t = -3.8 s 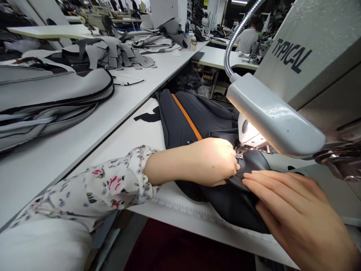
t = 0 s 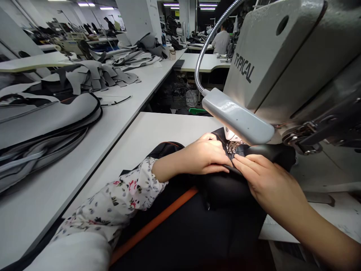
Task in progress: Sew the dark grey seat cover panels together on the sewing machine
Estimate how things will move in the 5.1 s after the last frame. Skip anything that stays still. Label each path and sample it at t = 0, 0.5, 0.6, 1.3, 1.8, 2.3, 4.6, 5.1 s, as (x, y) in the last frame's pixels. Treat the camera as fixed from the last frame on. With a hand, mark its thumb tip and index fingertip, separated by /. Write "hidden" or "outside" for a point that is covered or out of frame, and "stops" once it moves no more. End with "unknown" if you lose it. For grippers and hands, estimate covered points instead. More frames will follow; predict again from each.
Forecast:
dark grey seat cover with orange stripe: (203, 199) (197, 207) (196, 212) (188, 215) (188, 215) (185, 215) (209, 202) (200, 199)
left hand: (229, 170)/(232, 169) (235, 171)/(230, 168) (237, 172)/(231, 168) (238, 168)/(241, 163) (238, 170)/(245, 162) (222, 185)/(219, 156) (245, 184)/(242, 168) (241, 186)/(239, 167)
right hand: (253, 170)/(235, 160) (252, 167)/(235, 158) (251, 165)/(235, 157) (254, 156)/(236, 150) (252, 154)/(237, 147) (224, 203)/(216, 199) unknown

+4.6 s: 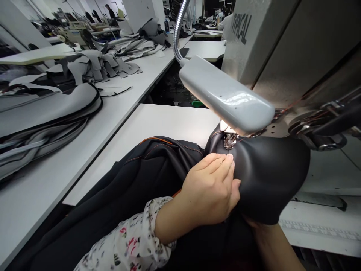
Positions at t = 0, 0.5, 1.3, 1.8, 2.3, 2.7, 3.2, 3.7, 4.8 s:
dark grey seat cover with orange stripe: (197, 199) (189, 195) (189, 194) (185, 194) (182, 200) (179, 200) (178, 193) (176, 190) (173, 188)
left hand: (239, 182)/(238, 164) (235, 184)/(235, 163) (232, 185)/(232, 164) (234, 185)/(234, 164) (227, 173)/(234, 164) (231, 172)/(237, 165) (235, 164)/(238, 161) (237, 169)/(243, 163) (240, 185)/(238, 177)

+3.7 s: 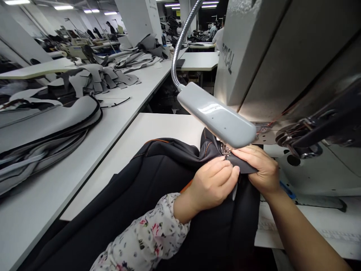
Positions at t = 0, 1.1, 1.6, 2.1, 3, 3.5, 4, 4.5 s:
dark grey seat cover with orange stripe: (178, 199) (174, 197) (166, 212) (176, 182) (214, 166) (218, 171) (218, 171) (221, 171)
left hand: (235, 175)/(240, 170) (240, 192)/(237, 183) (164, 267)/(177, 243) unknown
right hand: (242, 158)/(232, 151) (244, 158)/(232, 146) (243, 159)/(232, 145) (257, 180)/(235, 170) (231, 161)/(226, 161) (238, 170)/(236, 153) (239, 164)/(233, 156) (247, 163)/(233, 159)

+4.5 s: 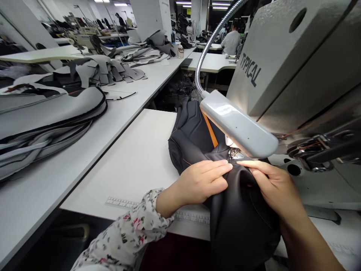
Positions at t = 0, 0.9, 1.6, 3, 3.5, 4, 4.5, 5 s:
dark grey seat cover with orange stripe: (225, 175) (225, 174) (225, 177) (222, 174) (214, 172) (211, 167) (210, 168) (224, 181)
blue thread snips: hidden hidden hidden (289, 190) (250, 166) (240, 158) (262, 175) (291, 199)
left hand: (223, 183)/(221, 185) (227, 181)/(224, 183) (223, 178)/(224, 182) (265, 191)/(258, 170) (258, 192)/(256, 180) (255, 193)/(254, 176) (257, 195)/(256, 180) (261, 189)/(265, 171)
right hand: (250, 169)/(237, 164) (252, 166)/(240, 162) (252, 160)/(240, 158) (287, 194)/(278, 182) (262, 176)/(256, 157) (243, 162)/(238, 155) (244, 160)/(240, 154) (277, 193)/(270, 179)

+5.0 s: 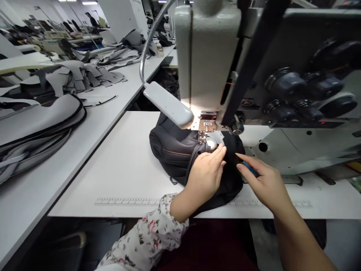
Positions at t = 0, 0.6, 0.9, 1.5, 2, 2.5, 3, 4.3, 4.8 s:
dark grey seat cover with orange stripe: (195, 162) (197, 162) (205, 165) (197, 169) (186, 172) (199, 170) (205, 172) (212, 162) (204, 160)
blue thread snips: (248, 167) (251, 171) (311, 199) (309, 185) stops
left hand: (223, 163)/(228, 148) (225, 175)/(232, 172) (247, 237)/(265, 232) (186, 176)/(191, 184) (164, 139)/(169, 145) (184, 169)/(191, 158) (191, 172)/(196, 167) (195, 156)/(203, 157) (182, 167)/(194, 171)
right hand: (239, 165)/(236, 156) (245, 170)/(243, 163) (303, 195)/(305, 193) (280, 178)/(276, 169) (223, 162)/(214, 145) unknown

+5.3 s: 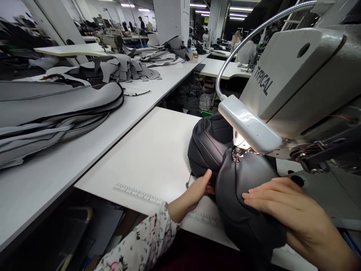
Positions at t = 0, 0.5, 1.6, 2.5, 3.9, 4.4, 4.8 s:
dark grey seat cover with orange stripe: (234, 181) (229, 176) (237, 177) (238, 173) (235, 177) (231, 170) (235, 171)
left hand: (229, 187)/(231, 182) (217, 145)/(210, 153) (220, 183)/(229, 183) (224, 160)/(232, 167) (233, 196)/(245, 179) (228, 201)/(235, 187) (225, 188)/(236, 184)
right hand: (266, 208)/(247, 207) (249, 208)/(228, 194) (272, 197)/(245, 186) (270, 201)/(260, 197) (264, 175)/(255, 176) (251, 191)/(238, 179) (257, 186)/(243, 179)

